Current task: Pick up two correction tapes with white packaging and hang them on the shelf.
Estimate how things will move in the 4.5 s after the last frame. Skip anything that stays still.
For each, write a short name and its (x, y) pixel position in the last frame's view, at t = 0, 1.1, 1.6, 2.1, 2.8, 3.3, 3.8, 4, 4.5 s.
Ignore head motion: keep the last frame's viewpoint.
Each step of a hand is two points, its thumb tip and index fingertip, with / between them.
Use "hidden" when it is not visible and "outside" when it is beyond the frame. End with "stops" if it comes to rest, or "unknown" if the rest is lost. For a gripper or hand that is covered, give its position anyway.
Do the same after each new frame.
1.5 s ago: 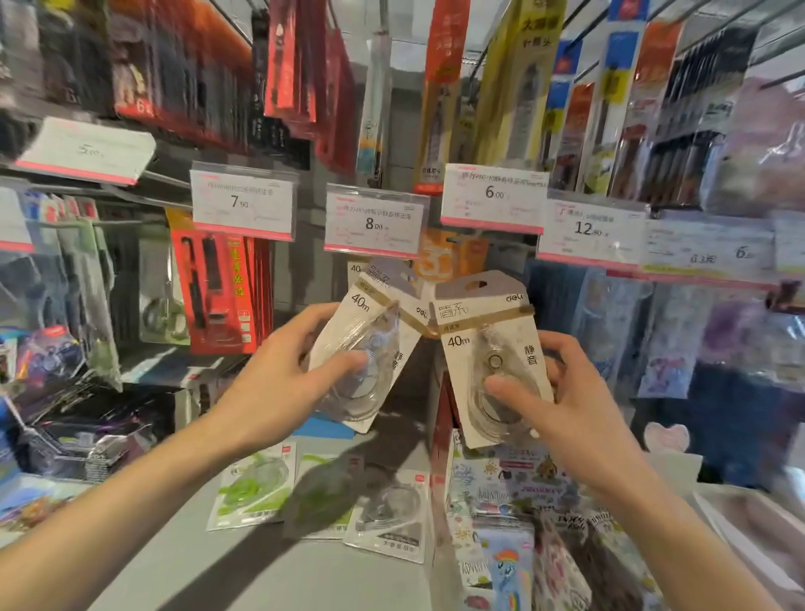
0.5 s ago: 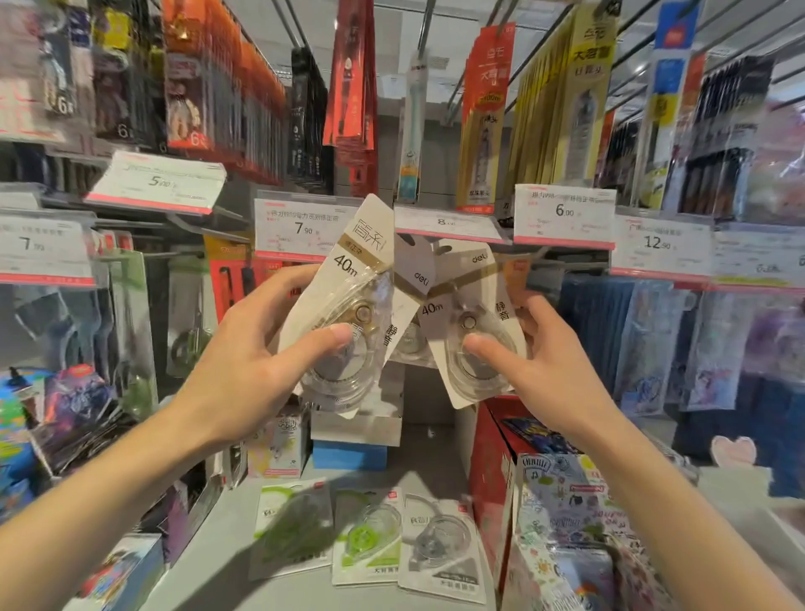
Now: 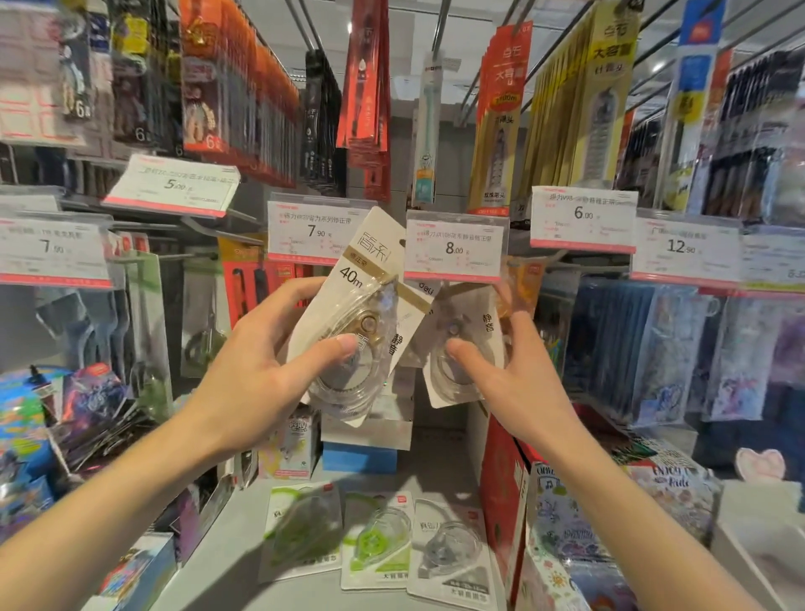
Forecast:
white 40m correction tape pack: (463, 335) (451, 303) (451, 303) (451, 303) hidden hidden hidden hidden hidden
white 40m correction tape pack: (364, 317) (453, 390) (490, 371) (465, 334) (439, 332) (428, 325) (427, 319) (428, 319) (421, 318)
8.00 price tag: (454, 248) (454, 248) (457, 245) (464, 224) (454, 248) stops
left hand: (352, 343)/(353, 289) (429, 389)/(450, 356) (416, 268)/(423, 283) (418, 219)/(417, 247) (394, 329)/(394, 333) (405, 322)/(390, 292) (417, 313)/(390, 269) (416, 312)/(393, 269) (412, 308)/(392, 275)
right hand: (451, 340)/(473, 295) (467, 405)/(481, 377) (510, 395)/(521, 358) (481, 342)/(495, 321) (455, 337)/(481, 283) (446, 341)/(467, 295) (436, 338)/(463, 295) (440, 339)/(463, 296) (435, 334)/(452, 298)

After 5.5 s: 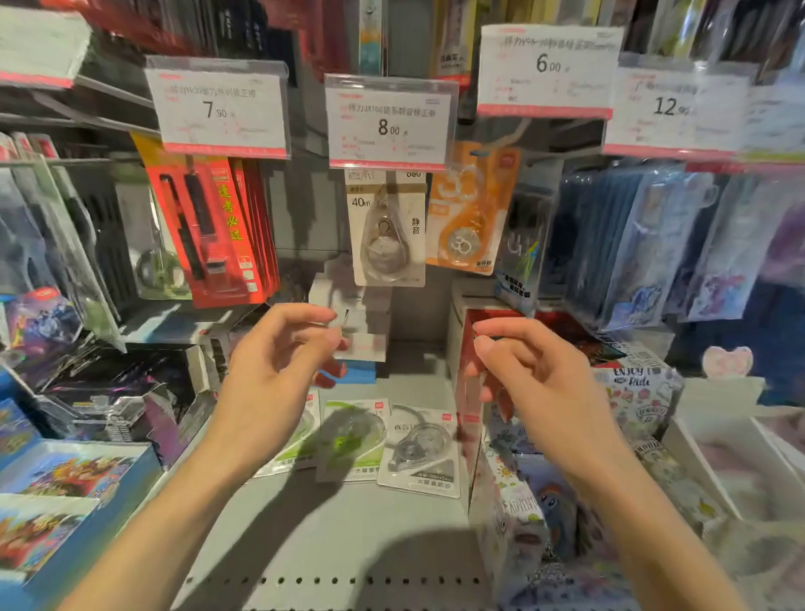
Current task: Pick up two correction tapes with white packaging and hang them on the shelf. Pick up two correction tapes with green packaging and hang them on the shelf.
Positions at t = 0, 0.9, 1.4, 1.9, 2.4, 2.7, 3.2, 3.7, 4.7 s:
green correction tape pack: (294, 435) (308, 442) (303, 444) (287, 449) (310, 430) (321, 412) (284, 409) (276, 416) (287, 403)
green correction tape pack: (351, 440) (329, 441) (334, 441) (322, 442) (327, 448) (327, 448) (323, 436) (320, 426) (282, 414)
left hand: (329, 337)/(333, 325) (294, 420)/(282, 395) (288, 442)/(279, 417) (275, 456)/(267, 432) (279, 434)/(285, 395) (277, 406)/(273, 372) (260, 404)/(251, 380) (255, 406)/(244, 384) (265, 405)/(265, 375)
right hand: (482, 342)/(474, 333) (346, 420)/(346, 415) (344, 437)/(351, 423) (306, 418)/(316, 414) (313, 403)/(334, 380) (329, 391)/(339, 369) (323, 441)/(356, 421) (330, 429)/(360, 398) (305, 423)/(337, 403)

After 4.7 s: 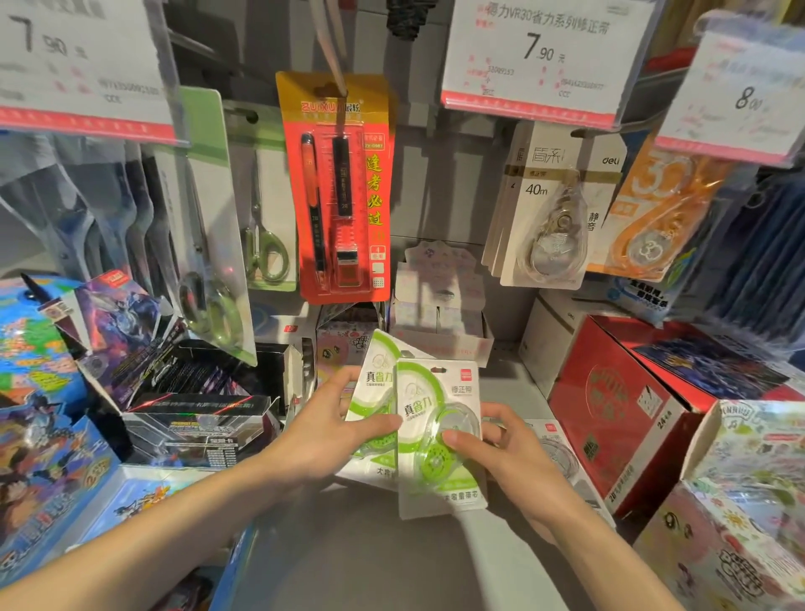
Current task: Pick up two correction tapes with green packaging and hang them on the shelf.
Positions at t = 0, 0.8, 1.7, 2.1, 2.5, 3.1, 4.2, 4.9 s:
green correction tape pack: (381, 409) (427, 351) (491, 262) (459, 208) (427, 187) (423, 201) (503, 290) (523, 238)
green correction tape pack: (440, 437) (543, 395) outside outside outside outside hidden hidden
7.90 price tag: (543, 53) (543, 53) (545, 29) (506, 15) (513, 16) (514, 31) (532, 57) (551, 14)
left hand: (404, 423)/(385, 383) (450, 369)/(431, 318) (544, 294)/(495, 190) (503, 249)/(460, 107) (459, 230)/(431, 85) (457, 251)/(418, 116) (470, 278)/(509, 261) (472, 23)/(488, 46)
right hand: (444, 443)/(459, 415) (523, 395)/(543, 350) (673, 328)/(708, 265) (573, 277)/(619, 227) (544, 203)/(582, 191) (535, 191)/(558, 194) (543, 297)/(569, 232) (556, 252)/(603, 185)

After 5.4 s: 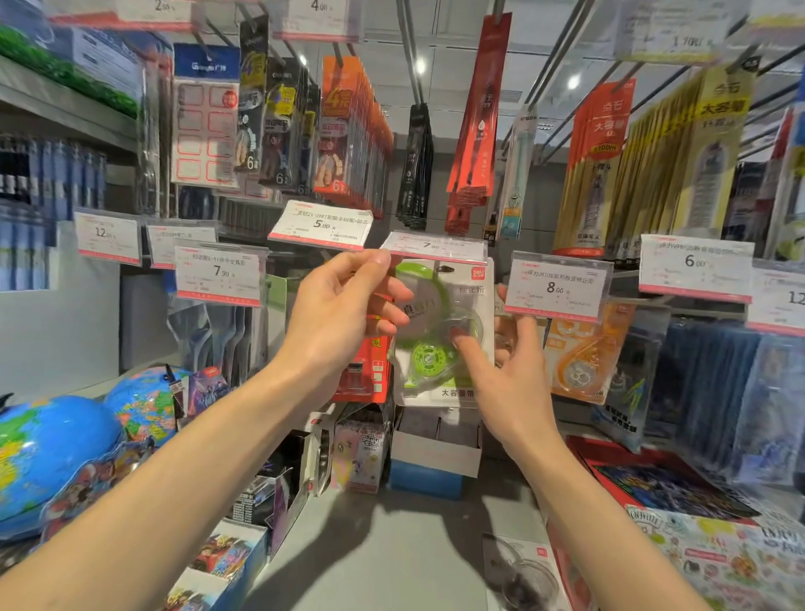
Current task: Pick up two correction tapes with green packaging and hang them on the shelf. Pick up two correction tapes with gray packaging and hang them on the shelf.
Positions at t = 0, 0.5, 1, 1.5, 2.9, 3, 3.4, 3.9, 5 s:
green correction tape pack: (443, 333) (433, 339) (432, 338) (430, 334) (426, 326) stops
gray correction tape pack: (525, 578) (525, 578) (525, 578) (525, 578) (525, 578) (504, 576) (510, 584) (497, 549) (503, 423)
7.90 price tag: (435, 247) (434, 268) stops
left hand: (381, 255)/(394, 264) (392, 325)/(386, 306) (415, 341)/(392, 278) (434, 319)/(400, 282) (447, 499)/(452, 493) (457, 515)/(463, 511) (486, 542)/(495, 526) (477, 514)/(480, 493) (460, 367)/(464, 364)
right hand: (457, 337)/(482, 306) (451, 343)/(470, 300) (449, 348)/(485, 302) (455, 330)/(475, 306) (507, 530)/(505, 517) (503, 553)/(508, 537) (495, 585)/(518, 562) (486, 558)/(508, 522) (506, 434)/(526, 402)

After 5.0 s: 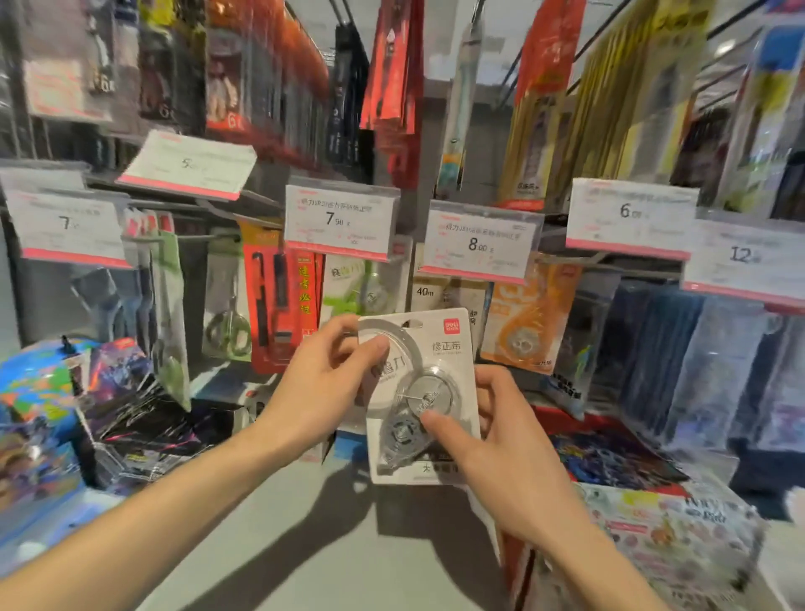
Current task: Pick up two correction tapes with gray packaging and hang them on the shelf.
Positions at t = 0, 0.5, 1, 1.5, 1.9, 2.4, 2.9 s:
gray correction tape pack: (420, 397) (435, 367) (341, 314) (328, 305) (323, 301) (333, 299) (335, 292)
7.90 price tag: (340, 218) (340, 218) (339, 191) (339, 194) (358, 221) stops
left hand: (382, 335)/(386, 332) (309, 252)/(316, 261) (280, 197)/(304, 220) (279, 215)/(297, 226) (308, 300)/(307, 265) (343, 301)/(316, 251) (355, 296)/(319, 249)
right hand: (425, 409)/(450, 373) (434, 381)/(452, 342) (389, 327)/(410, 302) (380, 302)/(406, 296) (379, 314)/(396, 280) (377, 309)/(412, 260) (372, 306)/(414, 263)

